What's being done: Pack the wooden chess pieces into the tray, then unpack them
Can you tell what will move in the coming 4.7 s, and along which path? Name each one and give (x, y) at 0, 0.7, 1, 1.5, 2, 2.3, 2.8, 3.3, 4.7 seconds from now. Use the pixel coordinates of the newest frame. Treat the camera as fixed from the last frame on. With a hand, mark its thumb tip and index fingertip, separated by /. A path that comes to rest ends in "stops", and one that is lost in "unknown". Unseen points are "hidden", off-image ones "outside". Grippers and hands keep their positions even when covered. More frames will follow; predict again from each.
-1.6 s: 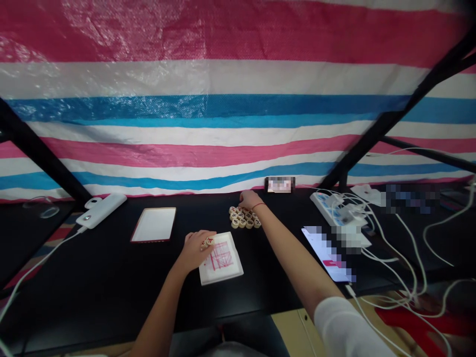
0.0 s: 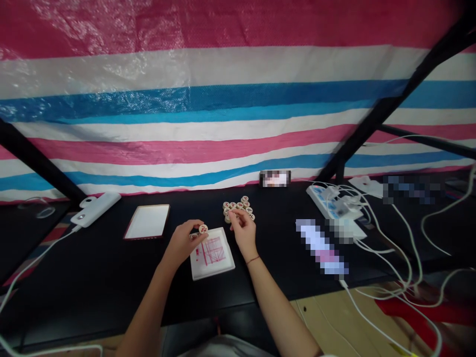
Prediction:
round wooden chess piece: (203, 229) (213, 237) (213, 235) hidden hidden hidden hidden hidden hidden
round wooden chess piece: (230, 212) (226, 220) (226, 221) (213, 234) stops
round wooden chess piece: (245, 199) (245, 199) (245, 199) (245, 199) (245, 199) (245, 199) (243, 193) (227, 199) (229, 217)
left hand: (204, 232)/(204, 225) (210, 241)/(216, 237) (210, 241)/(215, 237) (209, 239)/(214, 232) (204, 240)/(212, 234) (204, 242)/(212, 232) (205, 236)/(205, 218) (204, 234)/(206, 220) (216, 238)/(220, 237)
right hand: (230, 213)/(231, 213) (224, 218)/(225, 217) (221, 221)/(224, 218) (215, 238)/(211, 231) (212, 239)/(210, 238) (212, 241)/(212, 239) (241, 197)/(244, 193) (226, 199)/(226, 196) (227, 218)/(227, 215)

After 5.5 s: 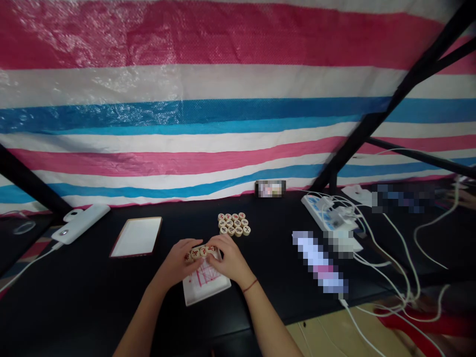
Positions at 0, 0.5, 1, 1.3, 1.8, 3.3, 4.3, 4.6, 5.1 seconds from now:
round wooden chess piece: hidden hidden hidden hidden hidden hidden (179, 250) (179, 250) (186, 263)
round wooden chess piece: (221, 217) (221, 217) (221, 217) (221, 217) (221, 217) (215, 207) (215, 228) (214, 229) (211, 234)
left hand: (199, 257)/(202, 242) (199, 259)/(205, 246) (199, 257)/(205, 246) (199, 258)/(204, 247) (199, 256)/(202, 242) (188, 243)/(191, 234) (181, 255)/(182, 250) (181, 254)/(183, 251) (188, 266)/(184, 265)
right hand: (212, 255)/(205, 249) (215, 256)/(208, 250) (215, 256)/(210, 251) (219, 255)/(212, 250) (217, 255)/(209, 250) (214, 214)/(214, 209) (212, 231)/(215, 228) (212, 231)/(214, 228) (209, 235)/(211, 232)

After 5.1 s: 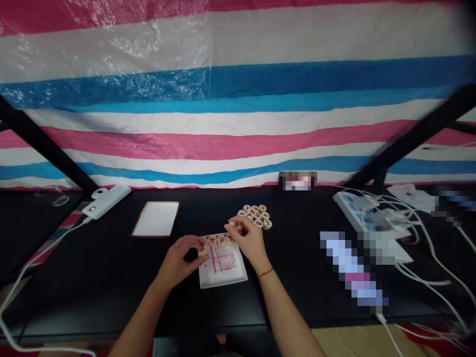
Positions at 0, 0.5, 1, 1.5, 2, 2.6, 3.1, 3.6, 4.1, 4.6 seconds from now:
round wooden chess piece: (231, 225) (229, 227) (224, 230) (219, 233) (205, 245) (196, 253) (201, 242) stops
left hand: (205, 254)/(201, 252) (205, 255)/(206, 255) (203, 260)/(205, 261) (202, 257)/(204, 246) (201, 254)/(206, 238) (206, 275)/(207, 235) (209, 260)/(208, 229) (210, 247)/(207, 216) (209, 245)/(207, 217) (208, 244)/(206, 217)
right hand: (228, 225)/(230, 222) (225, 227)/(227, 223) (220, 232)/(222, 228) (218, 235)/(217, 230) (216, 249)/(210, 241) (207, 256)/(205, 252) (221, 235)/(217, 232) (243, 210)/(240, 208) (246, 208)/(242, 205) (246, 209)/(242, 205)

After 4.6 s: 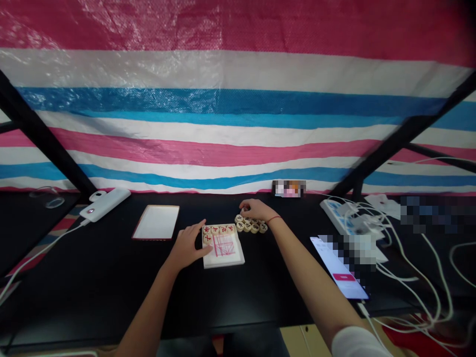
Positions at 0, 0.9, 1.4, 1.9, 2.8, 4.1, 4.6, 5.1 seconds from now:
round wooden chess piece: hidden hidden (218, 230) (207, 246) hidden hidden hidden hidden
round wooden chess piece: (243, 208) (230, 208) (224, 228) (223, 224) (216, 240) stops
left hand: (208, 246)/(206, 221) (208, 242)/(209, 221) (218, 234)/(223, 228) (216, 245)/(217, 245) (210, 249)/(215, 227) (214, 246)/(219, 225) stops
right hand: (243, 214)/(240, 210) (229, 209)/(228, 204) (218, 231)/(219, 225) (221, 227)/(220, 223) (222, 245)/(219, 242) (248, 214)/(246, 213) stops

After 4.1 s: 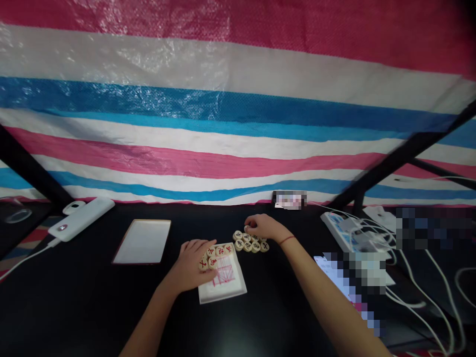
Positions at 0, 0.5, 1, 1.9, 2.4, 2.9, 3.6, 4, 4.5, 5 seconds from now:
round wooden chess piece: hidden hidden hidden (211, 253) (221, 262) (221, 266) hidden hidden hidden hidden
round wooden chess piece: (251, 224) (251, 225) (249, 223) (220, 248) (239, 237) (238, 240) (230, 256) (221, 263) stops
left hand: (210, 270)/(216, 243) (210, 269)/(216, 244) (209, 269)/(216, 244) (211, 257)/(216, 244) (224, 265)/(224, 263) (220, 269)/(224, 269) (223, 268)/(226, 247) (223, 271)/(225, 246) (223, 272)/(227, 246) (221, 266)/(226, 245)
right hand: (248, 230)/(245, 228) (249, 229)/(246, 228) (249, 229)/(244, 226) (218, 253)/(216, 246) (238, 239)/(237, 234) (237, 241)/(235, 237) (236, 265)/(229, 256) (226, 271)/(224, 268) (256, 238)/(250, 236) (257, 225)/(255, 224)

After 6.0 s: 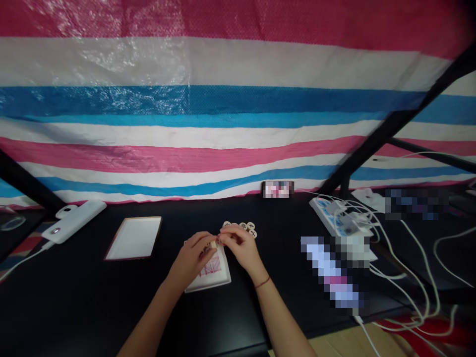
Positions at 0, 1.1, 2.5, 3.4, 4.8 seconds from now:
round wooden chess piece: (213, 245) (218, 254) hidden hidden hidden
round wooden chess piece: (221, 237) (230, 236) (219, 251) (216, 249) hidden
round wooden chess piece: hidden hidden hidden (242, 235) (209, 241)
left hand: (213, 249)/(217, 240) (215, 258)/(218, 254) (214, 256)/(219, 242) (197, 242)/(200, 233) (203, 253)/(204, 230)
right hand: (221, 236)/(220, 234) (229, 238)/(226, 231) (223, 258)/(219, 256) (235, 231)/(235, 228) (205, 243)/(206, 236)

